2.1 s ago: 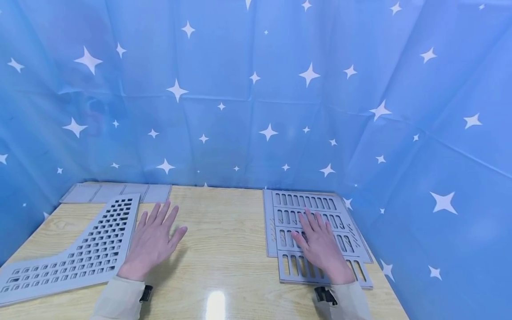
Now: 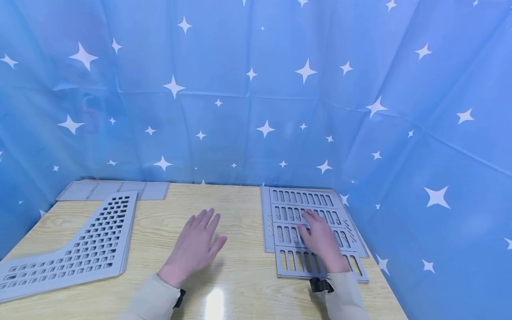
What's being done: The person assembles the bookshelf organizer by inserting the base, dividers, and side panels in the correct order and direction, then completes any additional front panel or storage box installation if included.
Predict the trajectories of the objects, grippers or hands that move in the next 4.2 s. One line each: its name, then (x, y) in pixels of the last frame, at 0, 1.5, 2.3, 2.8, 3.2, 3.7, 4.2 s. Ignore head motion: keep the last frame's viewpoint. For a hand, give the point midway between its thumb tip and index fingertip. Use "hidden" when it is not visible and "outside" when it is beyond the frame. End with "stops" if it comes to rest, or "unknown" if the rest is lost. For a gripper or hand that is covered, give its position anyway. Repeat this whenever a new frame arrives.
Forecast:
gray slotted base panel: (313, 229) (312, 228) (292, 225) (268, 226) (251, 228) (230, 231) (223, 230)
left hand: (228, 226) (256, 242) (233, 227) (221, 226) (213, 229) (205, 239) (198, 238)
right hand: (308, 220) (340, 252) (323, 251) (300, 252) (277, 249) (261, 251) (259, 252)

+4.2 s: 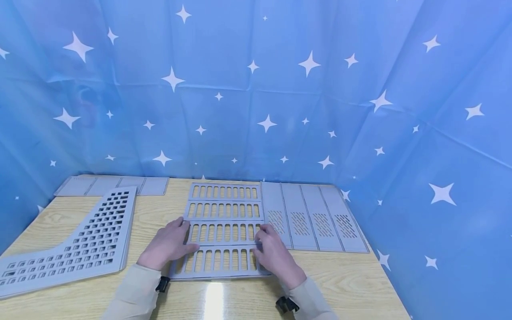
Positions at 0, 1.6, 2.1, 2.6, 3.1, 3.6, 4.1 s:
gray slotted base panel: (224, 227) (223, 230) (235, 231) (237, 233) (237, 233) (237, 233) (242, 243)
gray perforated L-shaped divider: (91, 244) (91, 244) (91, 244) (93, 244) (91, 232) (119, 203) (156, 189)
left hand: (199, 235) (194, 247) (168, 225) (108, 231) (105, 215) (128, 190) (158, 181)
right hand: (261, 248) (265, 247) (279, 251) (286, 242) (281, 231) (280, 233) (287, 242)

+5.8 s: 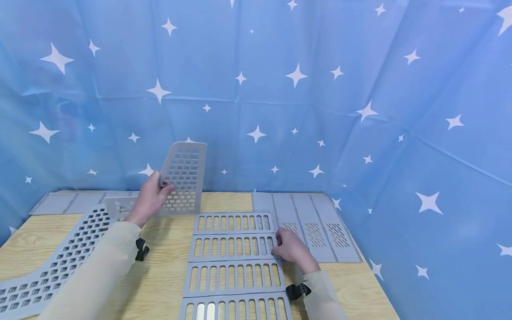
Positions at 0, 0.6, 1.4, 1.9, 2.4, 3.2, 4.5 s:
gray perforated L-shaped divider: (174, 188) (174, 188) (174, 189) (175, 189) (191, 189) (201, 193) (234, 191)
left hand: (177, 183) (177, 180) (178, 189) (178, 189) (194, 192) (162, 201) (185, 210)
right hand: (279, 246) (279, 241) (277, 229) (277, 224) (274, 224) (276, 229) (275, 224)

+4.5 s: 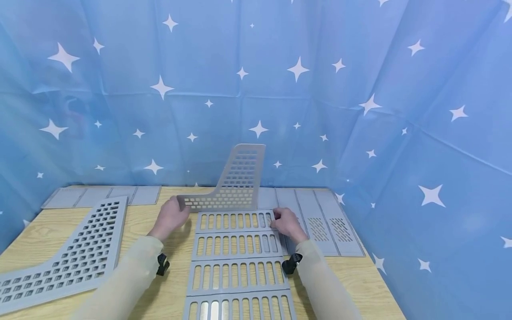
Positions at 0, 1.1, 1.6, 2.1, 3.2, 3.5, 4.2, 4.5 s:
gray slotted base panel: (238, 260) (237, 255) (237, 254) (239, 253) (238, 247) stops
gray perforated L-shaped divider: (235, 185) (253, 181) (251, 176) stops
gray perforated L-shaped divider: (85, 254) (85, 254) (85, 254) (86, 253) (144, 207) (165, 197) (170, 195) (170, 194)
left hand: (189, 204) (204, 199) (129, 217) (92, 239) (158, 196) (174, 190) stops
right hand: (277, 219) (282, 215) (284, 242) (283, 236) (279, 225) stops

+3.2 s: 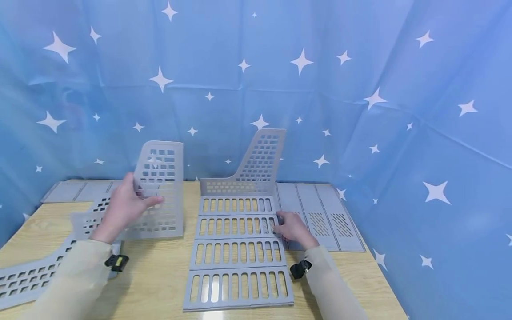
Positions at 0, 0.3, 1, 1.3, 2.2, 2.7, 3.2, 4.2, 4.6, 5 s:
gray perforated L-shaped divider: (144, 203) (166, 193) (170, 191) (170, 190) (182, 192) (180, 196) (192, 195) (220, 193) (232, 192) (240, 190)
left hand: (159, 192) (174, 186) (179, 186) (177, 187) (183, 193) (131, 195) (151, 197) (173, 202) (184, 204) (189, 209)
right hand: (280, 221) (280, 222) (279, 222) (279, 223) (278, 225) (280, 229) stops

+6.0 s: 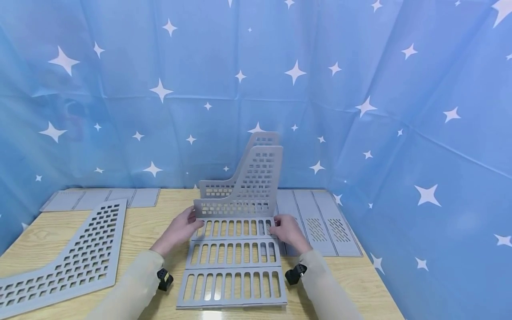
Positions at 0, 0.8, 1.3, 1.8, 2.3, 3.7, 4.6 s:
gray perforated L-shaped divider: (85, 257) (85, 257) (82, 254) (108, 232) (153, 210) (178, 211) (180, 210)
left hand: (203, 214) (101, 231) (91, 232) (121, 205) (162, 201) (182, 213) (124, 213)
right hand: (276, 227) (282, 228) (279, 239) stops

